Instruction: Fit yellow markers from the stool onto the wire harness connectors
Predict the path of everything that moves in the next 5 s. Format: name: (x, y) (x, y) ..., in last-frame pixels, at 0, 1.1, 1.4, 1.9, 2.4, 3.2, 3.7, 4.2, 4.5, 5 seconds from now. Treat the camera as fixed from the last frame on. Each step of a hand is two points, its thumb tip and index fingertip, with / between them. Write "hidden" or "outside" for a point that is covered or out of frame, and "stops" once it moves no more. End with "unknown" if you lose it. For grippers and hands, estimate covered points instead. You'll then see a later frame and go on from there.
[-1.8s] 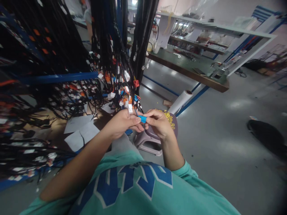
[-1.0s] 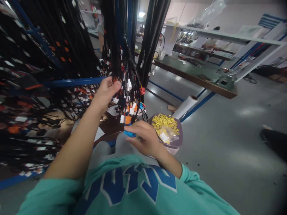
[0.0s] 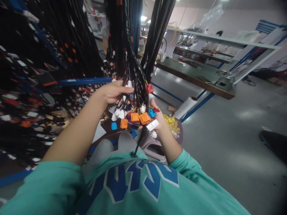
black wire harness with orange connectors: (139, 116) (137, 116) (134, 115) (117, 118) (116, 118) (127, 116) (130, 119) (130, 113) (134, 114) (136, 110)
right hand: (148, 97)/(134, 106) (139, 78)/(139, 79) (135, 76)/(138, 81) (145, 73)/(142, 74) (128, 94)/(123, 94) (139, 98)/(139, 98) (139, 99)/(138, 94) (143, 105)/(141, 100) (155, 110)/(153, 107) (178, 125)/(177, 124)

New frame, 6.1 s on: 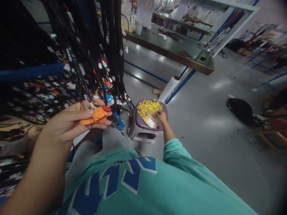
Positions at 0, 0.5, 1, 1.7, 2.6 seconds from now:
black wire harness with orange connectors: (96, 116) (102, 115) (99, 110) (98, 116) (100, 115)
small yellow marker: hidden hidden hidden (119, 116) (106, 117)
left hand: (96, 115)/(105, 105) (103, 113)/(109, 105) (99, 103)/(107, 99) (99, 108)/(104, 104) (100, 108)/(104, 105)
right hand: (156, 114)/(157, 114) (161, 115)/(162, 114) (166, 107)/(164, 109) (120, 121)/(120, 111) (110, 117)/(106, 115)

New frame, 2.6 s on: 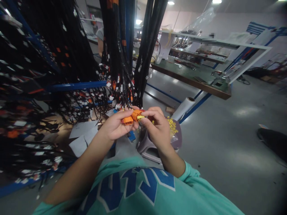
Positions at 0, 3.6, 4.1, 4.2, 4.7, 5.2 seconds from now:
black wire harness with orange connectors: (133, 116) hidden hidden hidden (139, 112) (145, 112)
small yellow marker: hidden hidden hidden (179, 125) (170, 122) (155, 124)
right hand: (142, 118)/(140, 116) (175, 125)/(176, 125) (178, 124)/(178, 124) (177, 122)/(178, 122) (171, 125)/(168, 120) (153, 128)/(155, 121)

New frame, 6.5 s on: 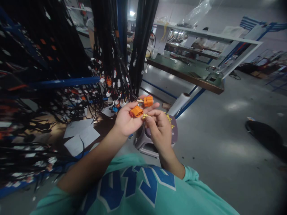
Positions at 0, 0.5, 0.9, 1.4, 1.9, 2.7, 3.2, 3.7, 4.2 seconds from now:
black wire harness with orange connectors: (142, 106) (142, 106) (142, 106) (143, 107) (145, 110) (145, 113) (141, 114) (140, 118) (135, 117)
left hand: (138, 103)/(146, 92) (139, 103)/(146, 92) (139, 102)/(145, 91) (139, 103)/(144, 92) (142, 107)/(147, 93) (145, 110)/(148, 94) (140, 112)/(145, 100) (140, 114)/(144, 102) (136, 112)/(137, 106)
right hand: (146, 117)/(146, 117) (144, 118)/(144, 118) (147, 117)/(146, 118) (145, 116)/(143, 117) (145, 116)/(143, 111) (146, 118)/(144, 119) (139, 123)/(138, 116) (139, 126)/(140, 119) (137, 123)/(135, 118)

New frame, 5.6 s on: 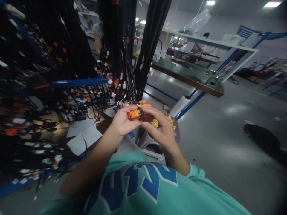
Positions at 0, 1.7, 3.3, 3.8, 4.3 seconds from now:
black wire harness with orange connectors: (137, 112) hidden (144, 102) stops
left hand: (137, 107)/(146, 100) (135, 138)/(139, 133) unknown

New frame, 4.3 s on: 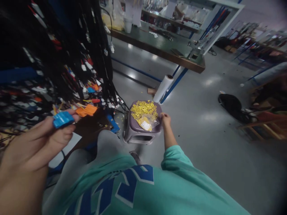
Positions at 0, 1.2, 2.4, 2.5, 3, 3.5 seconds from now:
wire harness branch with blue connector: (63, 119) (71, 126) (74, 131) (74, 129) (78, 129) (78, 129)
small yellow marker: (160, 115) (61, 143) (70, 141) (71, 139) (78, 135) hidden
left hand: (57, 122)/(68, 113) (63, 119)/(70, 132) (71, 122)/(75, 132) (71, 121)/(76, 130) stops
right hand: (161, 111)/(161, 111) (72, 142)/(57, 142) (76, 136)/(71, 132) (77, 135)/(72, 130) (78, 136)/(75, 125) (79, 133)/(75, 125)

